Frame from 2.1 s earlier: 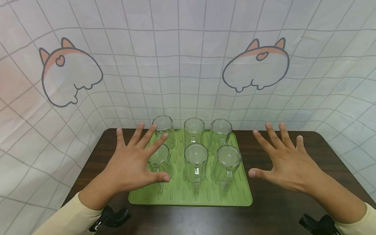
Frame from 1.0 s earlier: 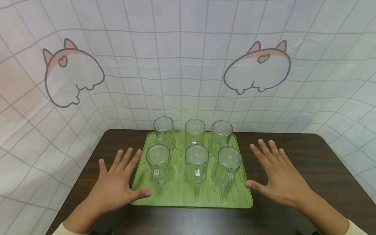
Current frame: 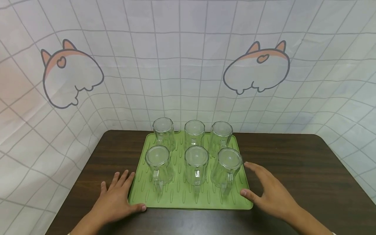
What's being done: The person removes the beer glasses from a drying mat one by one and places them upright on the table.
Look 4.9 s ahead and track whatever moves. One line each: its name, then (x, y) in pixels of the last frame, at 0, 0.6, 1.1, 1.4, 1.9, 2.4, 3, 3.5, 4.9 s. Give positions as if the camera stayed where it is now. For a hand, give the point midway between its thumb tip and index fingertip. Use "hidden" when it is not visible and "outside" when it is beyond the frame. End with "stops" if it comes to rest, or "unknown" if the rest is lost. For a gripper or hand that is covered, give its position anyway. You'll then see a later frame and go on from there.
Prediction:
clear beer glass with handle: (226, 168) (226, 168) (226, 168) (226, 168) (226, 169) (227, 168) (240, 160) (239, 160) (238, 157)
right hand: (240, 174) (230, 184) (226, 186) (225, 187) (224, 187) (227, 188) (239, 181) (241, 180) (241, 178)

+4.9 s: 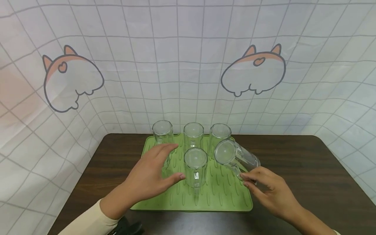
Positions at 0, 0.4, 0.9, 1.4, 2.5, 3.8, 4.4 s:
left hand: (181, 158) (191, 156) (207, 155) (220, 154) (219, 153) stops
right hand: (240, 178) (241, 179) (240, 180) (238, 181) (242, 175) (250, 171) (249, 171)

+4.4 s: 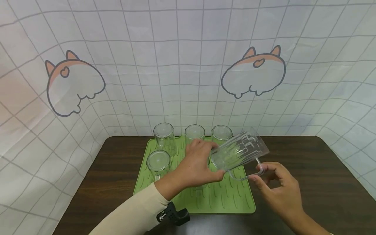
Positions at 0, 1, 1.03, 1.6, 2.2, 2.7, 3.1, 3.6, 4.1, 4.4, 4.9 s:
clear beer glass with handle: (239, 152) (238, 154) (238, 154) (246, 155) (262, 151) (273, 149) (280, 148) (288, 146) (295, 144) (298, 142) (301, 141)
left hand: (219, 158) (223, 163) (223, 163) (217, 158) (180, 164) (151, 173) (145, 184) (145, 194) (144, 195) stops
right hand: (251, 173) (239, 179) (239, 179) (247, 178) (265, 173) (277, 170) (285, 166) (293, 162) (300, 158) (303, 156) (305, 153)

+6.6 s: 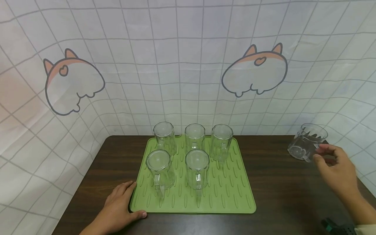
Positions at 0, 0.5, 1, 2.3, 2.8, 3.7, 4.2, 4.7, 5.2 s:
clear beer glass with handle: (197, 170) (197, 170) (197, 170) (197, 170) (197, 170) (197, 171) (197, 170) (208, 169) (217, 167)
right hand: (312, 149) (278, 154) (252, 163) (213, 180) (204, 186) (196, 190) (198, 190) (208, 189) (219, 188)

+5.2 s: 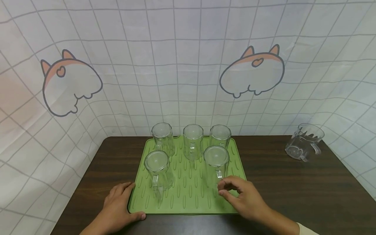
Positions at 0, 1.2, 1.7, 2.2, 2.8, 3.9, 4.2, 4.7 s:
left hand: (143, 195) (144, 164) (180, 172) (196, 171) (203, 162) (203, 164) (202, 166) (203, 169)
right hand: (217, 188) (223, 185) (225, 183) (226, 184) (224, 186) (232, 180) (236, 176) (239, 176)

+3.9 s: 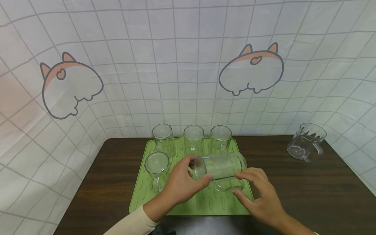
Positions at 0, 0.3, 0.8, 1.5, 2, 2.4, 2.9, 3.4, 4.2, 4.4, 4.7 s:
clear beer glass with handle: (219, 167) (220, 166) (222, 165) (223, 166) (223, 170) (222, 171) (220, 172) (219, 173) (234, 165) (238, 163) (245, 159)
left hand: (204, 165) (203, 167) (204, 170) (207, 174) (209, 178) (211, 178) (211, 179) (211, 179) (206, 176) (202, 177) (190, 176)
right hand: (233, 181) (237, 177) (240, 176) (240, 181) (236, 184) (231, 186) (225, 191) (223, 195) (237, 185) (242, 182) (251, 178)

